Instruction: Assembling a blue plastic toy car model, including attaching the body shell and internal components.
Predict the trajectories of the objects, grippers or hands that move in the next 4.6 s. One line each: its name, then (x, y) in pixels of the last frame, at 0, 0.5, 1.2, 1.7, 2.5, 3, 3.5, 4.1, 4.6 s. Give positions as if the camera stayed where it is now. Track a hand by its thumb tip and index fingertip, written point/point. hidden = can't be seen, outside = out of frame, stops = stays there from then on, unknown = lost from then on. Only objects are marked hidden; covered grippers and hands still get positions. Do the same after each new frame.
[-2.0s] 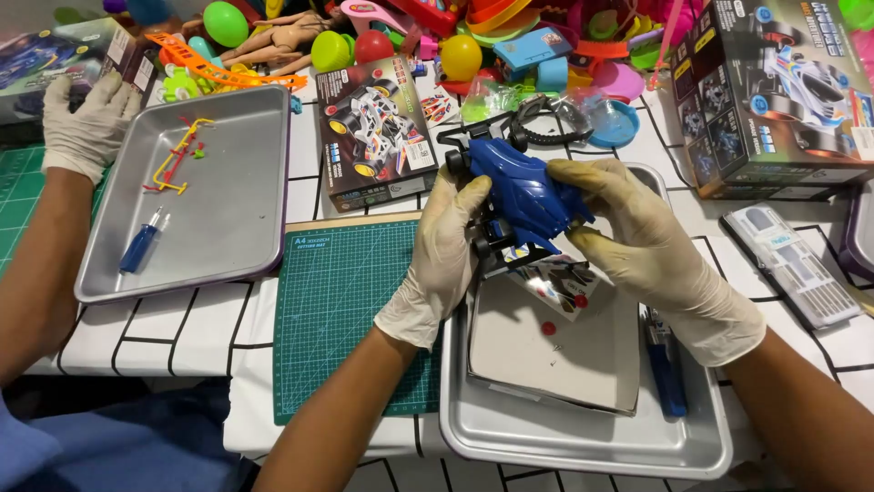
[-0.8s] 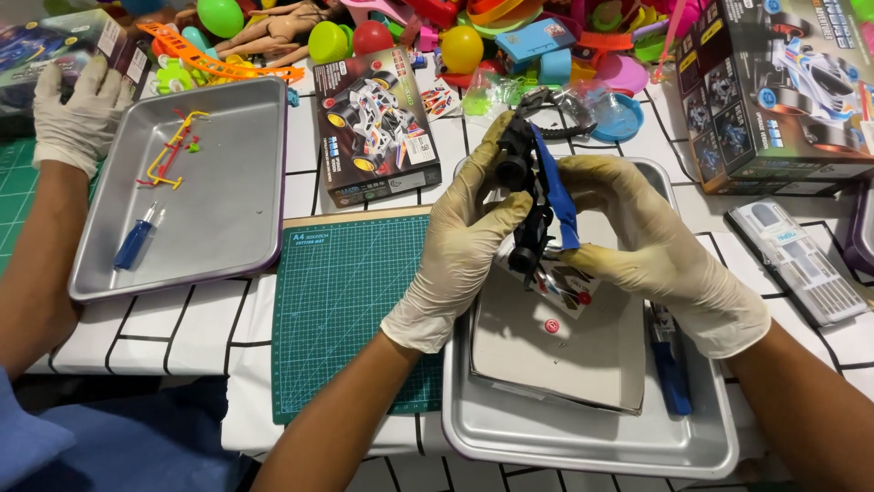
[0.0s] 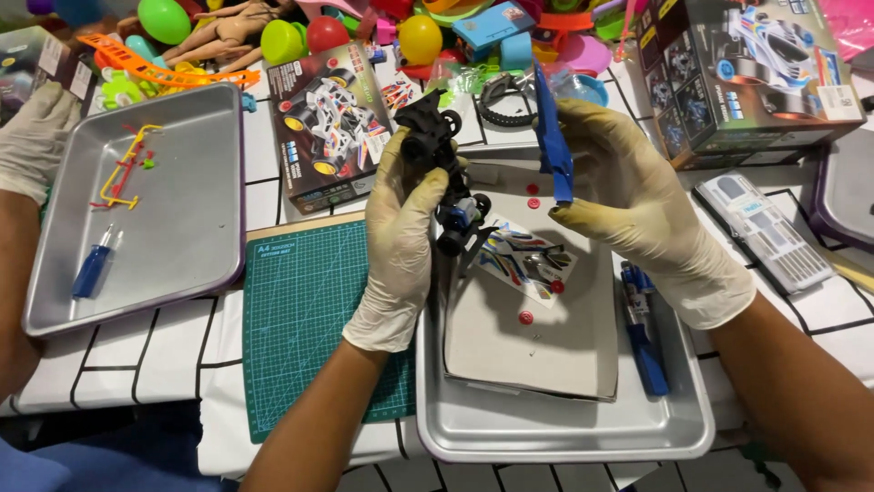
blue toy car body shell: (552, 137) (537, 154) (503, 185) (507, 185) (488, 184) stops
black toy car chassis: (445, 178) (467, 202) (475, 177) (476, 176) (479, 184) stops
left hand: (437, 176)/(408, 133) (470, 188)/(450, 142) (480, 195)/(463, 158) (492, 191)/(486, 158) (486, 193)/(472, 159) (493, 196)/(479, 150) (492, 194)/(481, 151) (506, 199)/(509, 176) (504, 197)/(507, 171)
right hand: (556, 212)/(554, 107) (535, 231)/(538, 115) (510, 246)/(514, 156) (510, 243)/(515, 157) (504, 261)/(507, 165) stops

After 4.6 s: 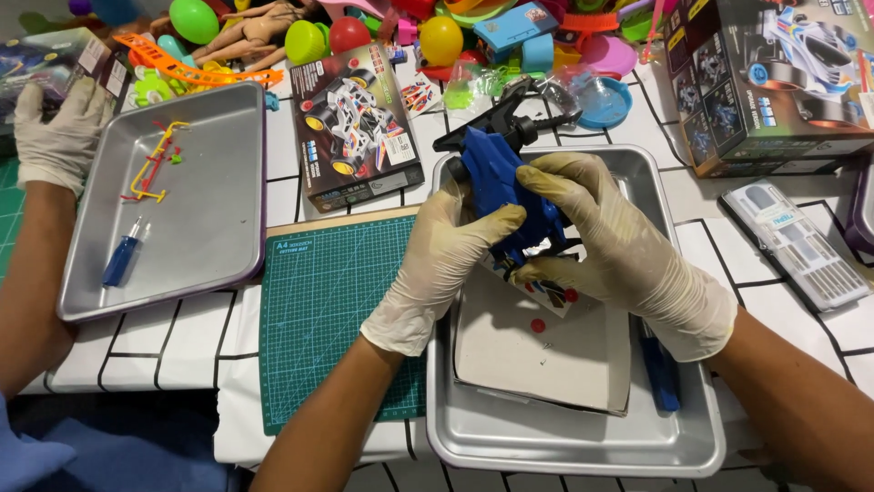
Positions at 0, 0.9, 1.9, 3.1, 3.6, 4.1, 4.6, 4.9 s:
blue toy car body shell: (508, 189) (470, 163) (444, 154) (438, 155) (451, 154) (452, 151) (444, 153) (442, 151)
black toy car chassis: (501, 189) (464, 166) (438, 157) (431, 161) (444, 160) (447, 159) (439, 159) (436, 159)
left hand: (522, 205)/(526, 177) (491, 186)/(489, 169) (460, 168)/(449, 173) (457, 162)/(410, 193) (466, 158)/(442, 144) (470, 159)/(438, 141) (467, 158)/(436, 139) (476, 160)/(442, 140)
right hand: (518, 270)/(525, 173) (580, 173)/(594, 157) (560, 213)/(562, 200) (482, 196)/(479, 188) (491, 191)/(491, 191) (504, 202)/(494, 190) (502, 208)/(490, 179) (499, 200)/(487, 190)

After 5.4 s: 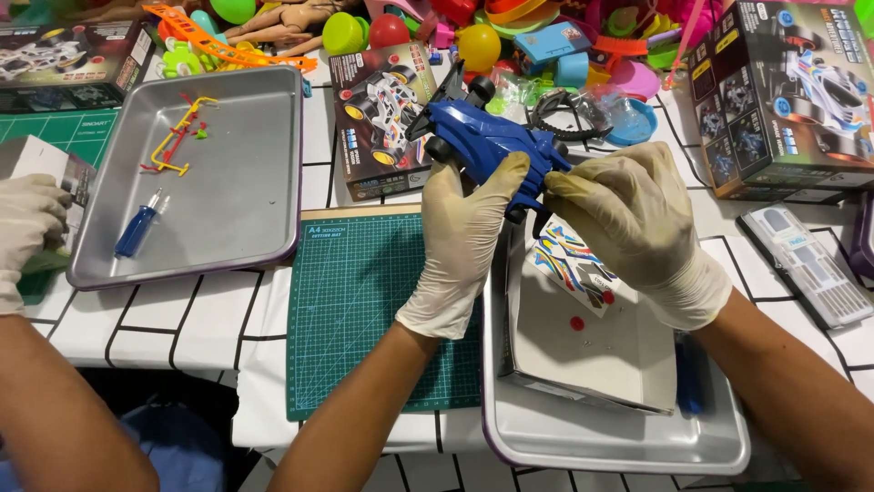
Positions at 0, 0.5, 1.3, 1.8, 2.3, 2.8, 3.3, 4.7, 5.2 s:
blue toy car body shell: (497, 148) (504, 146) (505, 158) (501, 158) (509, 164) (515, 163) (516, 161) (531, 191) (537, 175)
black toy car chassis: (490, 153) (497, 153) (495, 163) (492, 163) (501, 168) (505, 167) (508, 165) (527, 192) (532, 178)
left hand: (524, 166)/(478, 138) (539, 162)/(489, 130) (486, 138)/(482, 136) (487, 135)/(476, 138) (488, 137)/(490, 146) (495, 160)/(492, 152) (498, 154)/(505, 147) (504, 160)/(508, 152) (518, 164)/(526, 148)
right hand: (557, 198)/(551, 183) (555, 186)/(562, 181) (569, 184)/(570, 188) (570, 177)/(576, 187) (574, 163)/(587, 174) (585, 184)/(591, 129) (589, 178)/(585, 132) (566, 202)/(549, 170) (570, 195)/(560, 161)

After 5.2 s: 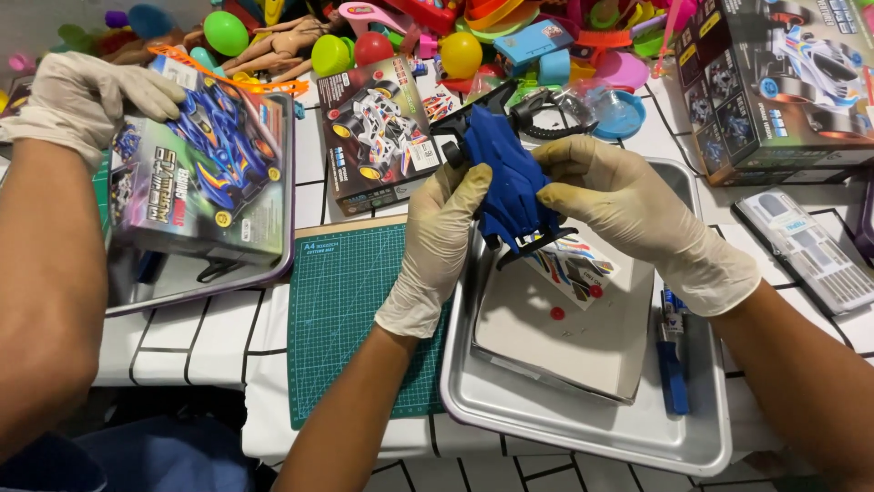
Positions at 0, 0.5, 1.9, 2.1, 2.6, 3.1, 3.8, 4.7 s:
blue toy car body shell: (508, 178) (519, 187) (554, 158) (533, 180) (507, 181) (532, 206) (542, 215) (539, 212)
black toy car chassis: (504, 180) (517, 190) (551, 159) (530, 183) (503, 185) (529, 212) (537, 219) (535, 216)
left hand: (484, 170)/(496, 152) (515, 170)/(510, 156) (535, 212)/(516, 176) (544, 207)/(524, 176) (523, 182)/(504, 164) (540, 220)/(523, 168) (552, 228)/(534, 168) (544, 230)/(530, 174)
right hand: (543, 194)/(531, 162) (528, 204)/(525, 169) (571, 163)/(575, 103) (526, 193)/(532, 129) (588, 211)/(587, 207) (582, 133)/(583, 129) (574, 134)/(578, 134) (568, 140)/(577, 125)

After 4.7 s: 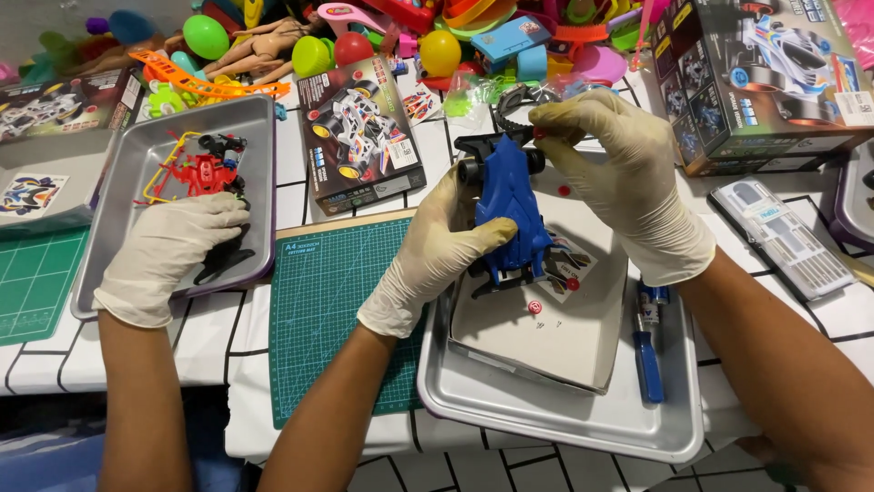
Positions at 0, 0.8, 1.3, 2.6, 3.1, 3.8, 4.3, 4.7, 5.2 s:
blue toy car body shell: (511, 205) (505, 203) (503, 200) (487, 196) (498, 211) (501, 223) (502, 227) (503, 229) (503, 236)
black toy car chassis: (507, 209) (501, 207) (500, 204) (484, 200) (493, 216) (492, 227) (495, 231) (495, 231) (495, 238)
small red roller: (538, 134) (545, 136) (540, 132) (521, 124) (524, 142) hidden hidden hidden hidden
small red roller: (564, 190) (564, 190) (564, 190) hidden hidden (452, 149) (460, 152) (463, 151) (463, 160)
left hand: (515, 223)/(502, 168) (503, 218)/(499, 165) (503, 215)/(496, 160) (490, 194)/(479, 150) (498, 200)/(489, 154) (503, 217)/(502, 165) (504, 218)/(506, 167) (504, 221)/(504, 164) (506, 228)/(506, 174)
right hand: (536, 132)/(543, 117) (536, 142)/(546, 116) (536, 147)/(548, 117) (568, 200)/(569, 194) (549, 149)/(533, 134) (467, 142)/(459, 134) (474, 147)/(461, 140) (478, 142)/(461, 136) (477, 145)/(453, 148)

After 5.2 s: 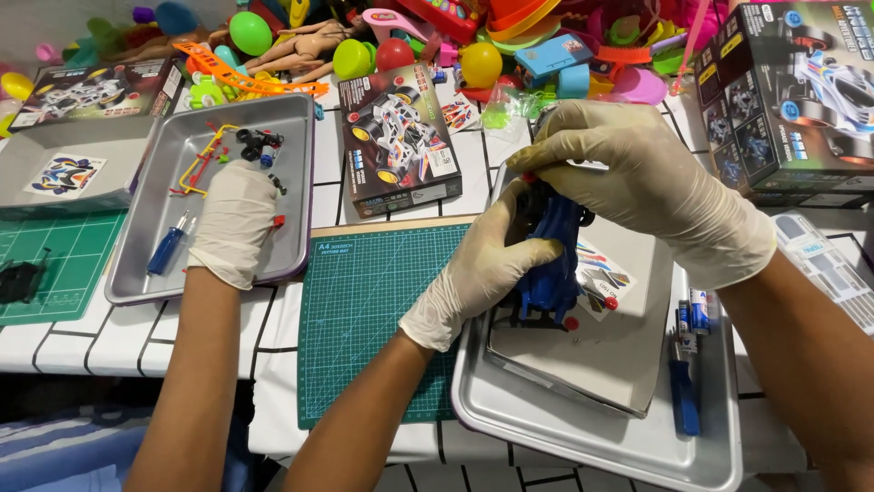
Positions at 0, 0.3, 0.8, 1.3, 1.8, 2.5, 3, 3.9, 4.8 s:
blue toy car body shell: (550, 254) (545, 254) (545, 257) (548, 250) (512, 198) (516, 206) (516, 218) (509, 229) (522, 227)
black toy car chassis: (542, 256) (534, 256) (536, 258) (538, 253) (505, 203) (508, 211) (507, 222) (501, 232) (514, 231)
small red roller: hidden hidden (594, 182) (556, 152) (521, 125) (535, 134) (538, 142) (534, 157) (545, 157)
small red roller: (527, 176) (518, 170) (521, 170) (513, 165) (447, 148) (457, 151) (462, 158) (461, 165) (472, 164)
left hand: (557, 246)/(557, 192) (549, 238)/(545, 169) (552, 243)/(552, 189) (545, 235)/(544, 191) (500, 190)/(493, 167) (525, 196)/(507, 174) (523, 205)/(511, 180) (503, 207)/(497, 185) (537, 213)/(516, 188)
right hand: (536, 162)/(513, 163) (531, 170)/(514, 150) (525, 169)/(508, 142) (539, 159)/(526, 120) (594, 303)/(591, 291) (570, 337)/(576, 311) (595, 239)/(598, 225) (569, 239)/(576, 240) (589, 225)/(577, 218)

